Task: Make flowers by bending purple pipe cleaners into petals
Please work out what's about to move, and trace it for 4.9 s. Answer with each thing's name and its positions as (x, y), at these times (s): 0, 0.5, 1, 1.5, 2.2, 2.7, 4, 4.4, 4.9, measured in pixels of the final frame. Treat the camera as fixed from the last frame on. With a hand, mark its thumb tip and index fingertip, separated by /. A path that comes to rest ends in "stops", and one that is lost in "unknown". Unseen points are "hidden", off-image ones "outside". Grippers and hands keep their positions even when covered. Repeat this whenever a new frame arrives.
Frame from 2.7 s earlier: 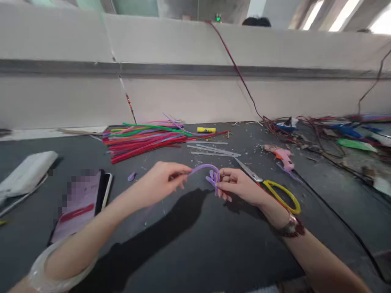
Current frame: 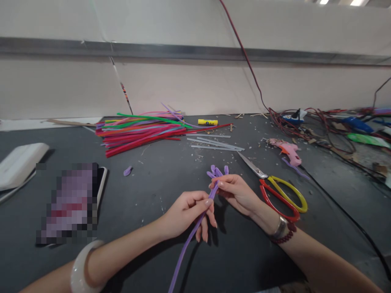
long purple pipe cleaner: (193, 232) (192, 234) (193, 234) (190, 235) (171, 242) (167, 239) (168, 224) (166, 234) (170, 230)
left hand: (213, 200)/(212, 213) (213, 203)/(212, 215) (216, 210)/(212, 223) (214, 204)/(212, 217) (207, 199)/(209, 198) (206, 196)/(207, 198) (206, 189)/(204, 188) (206, 190)/(207, 192) (206, 194)/(212, 192)
right hand: (216, 184)/(212, 182) (217, 191)/(215, 187) (219, 194)/(221, 194) (216, 198)/(216, 190) (215, 197)/(214, 197) (213, 199)/(213, 201) (214, 198)/(209, 200) stops

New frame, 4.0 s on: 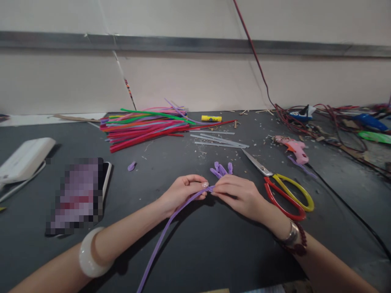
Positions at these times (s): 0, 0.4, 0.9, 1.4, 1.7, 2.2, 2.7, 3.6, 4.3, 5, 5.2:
long purple pipe cleaner: (172, 219) (170, 229) (174, 224) (164, 237) (162, 225) (209, 187) (176, 209) (211, 185) (212, 184) (181, 210) (183, 217)
left hand: (210, 185)/(208, 184) (209, 186)/(210, 188) (210, 190)/(215, 189) (204, 189)/(213, 185) (210, 190)/(208, 188) (208, 192)/(212, 187) (210, 185)/(209, 193) (207, 186)/(213, 189) (207, 188)/(213, 187) (208, 181)/(209, 181) (212, 186)/(213, 188)
right hand: (218, 194)/(212, 196) (217, 194)/(211, 196) (218, 192)/(211, 194) (214, 193)/(209, 194) (217, 193)/(210, 195) (218, 189)/(211, 190) (222, 193)/(214, 191) (221, 190)/(212, 189) (222, 189)/(214, 189) (219, 181)/(218, 172) (217, 180)/(215, 180)

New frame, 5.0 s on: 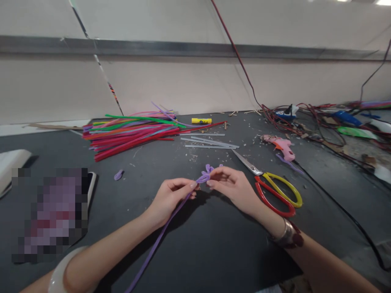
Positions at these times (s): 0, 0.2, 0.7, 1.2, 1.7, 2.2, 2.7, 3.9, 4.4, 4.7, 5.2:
long purple pipe cleaner: (170, 220) (172, 226) (196, 232) (188, 229) (181, 229) (174, 229) (168, 235) (201, 232) (206, 226) (205, 221) (223, 218)
left hand: (198, 185)/(199, 186) (202, 191)/(203, 192) (207, 201)/(209, 197) (202, 191)/(203, 191) (203, 193)/(206, 192) (199, 193)/(205, 194) (203, 202)/(205, 206) (202, 195)/(204, 191) (198, 188)/(199, 195) (197, 185)/(198, 187) (197, 187)/(198, 184)
right hand: (209, 186)/(208, 176) (206, 184)/(205, 184) (204, 188)/(206, 190) (206, 186)/(207, 189) (206, 189)/(205, 189) (207, 195)/(200, 188) (207, 203)/(202, 197) (203, 197)/(205, 192) (201, 197)/(203, 196) (208, 188)/(203, 184) (208, 196)/(198, 193)

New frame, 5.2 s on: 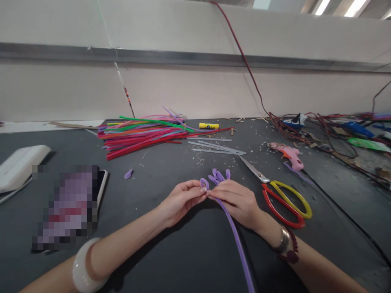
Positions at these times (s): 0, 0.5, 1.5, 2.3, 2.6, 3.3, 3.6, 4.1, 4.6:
long purple pipe cleaner: (232, 223) (240, 220) (235, 155) (224, 160) (221, 161) (231, 160) (228, 159) (233, 163) (232, 166)
left hand: (206, 190)/(206, 187) (204, 188)/(204, 185) (212, 198)/(213, 189) (212, 198)/(213, 195) (213, 202)/(215, 199) (214, 205)/(215, 204) (213, 201)/(215, 207) (214, 207)/(212, 215) (214, 205)/(211, 209)
right hand: (216, 200)/(207, 196) (213, 198)/(207, 194) (207, 194)/(210, 196) (214, 187)/(214, 184) (214, 191)/(211, 188) (212, 197)/(209, 198) (211, 194)/(211, 198) (211, 209)/(208, 203) (229, 181)/(227, 171)

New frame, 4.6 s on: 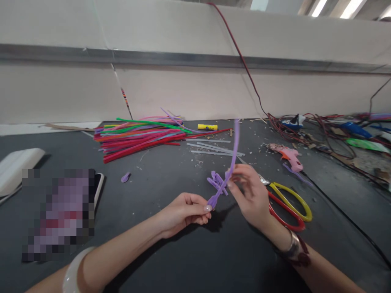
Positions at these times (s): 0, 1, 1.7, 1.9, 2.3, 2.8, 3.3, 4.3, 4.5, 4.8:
long purple pipe cleaner: (231, 169) (228, 210) (227, 220) (235, 248) (223, 260) (227, 231) (204, 236) (194, 235) (195, 232) (197, 227)
left hand: (213, 210)/(210, 214) (209, 204)/(210, 210) (211, 215)/(209, 227) (214, 231)/(216, 244) (218, 241)/(222, 247) (217, 213)/(215, 221) (216, 209)/(219, 207) (214, 203)/(217, 205) (211, 200)/(215, 201) (211, 200)/(215, 199)
right hand: (228, 185)/(226, 174) (219, 200)/(214, 200) (221, 213)/(211, 203) (225, 237)/(216, 229) (218, 241)/(217, 230) (217, 220)/(216, 215) (217, 194)/(217, 193) (216, 189)/(214, 193) (215, 192)/(211, 186) (214, 195)/(212, 195)

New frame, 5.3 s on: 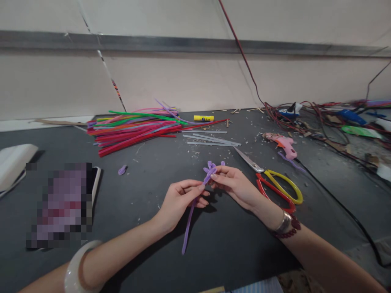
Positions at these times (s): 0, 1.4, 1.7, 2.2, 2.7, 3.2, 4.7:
long purple pipe cleaner: (192, 208) (195, 206) (195, 207) (195, 208) (195, 209) (194, 210) (196, 197)
scissors with red and yellow handles: (267, 179) (267, 179) (267, 179) (267, 179) (267, 179) (267, 179) (278, 177)
left hand: (206, 187)/(207, 185) (206, 193)/(211, 195) (206, 192)/(209, 194) (208, 194)/(208, 195) (208, 196)/(208, 196) (209, 195)/(209, 197) (203, 185)/(205, 187)
right hand: (212, 177)/(210, 176) (214, 179)/(208, 175) (213, 184)/(204, 170) (211, 179)/(206, 182) (212, 174)/(207, 184) (212, 176)/(206, 186) (281, 188)/(284, 183)

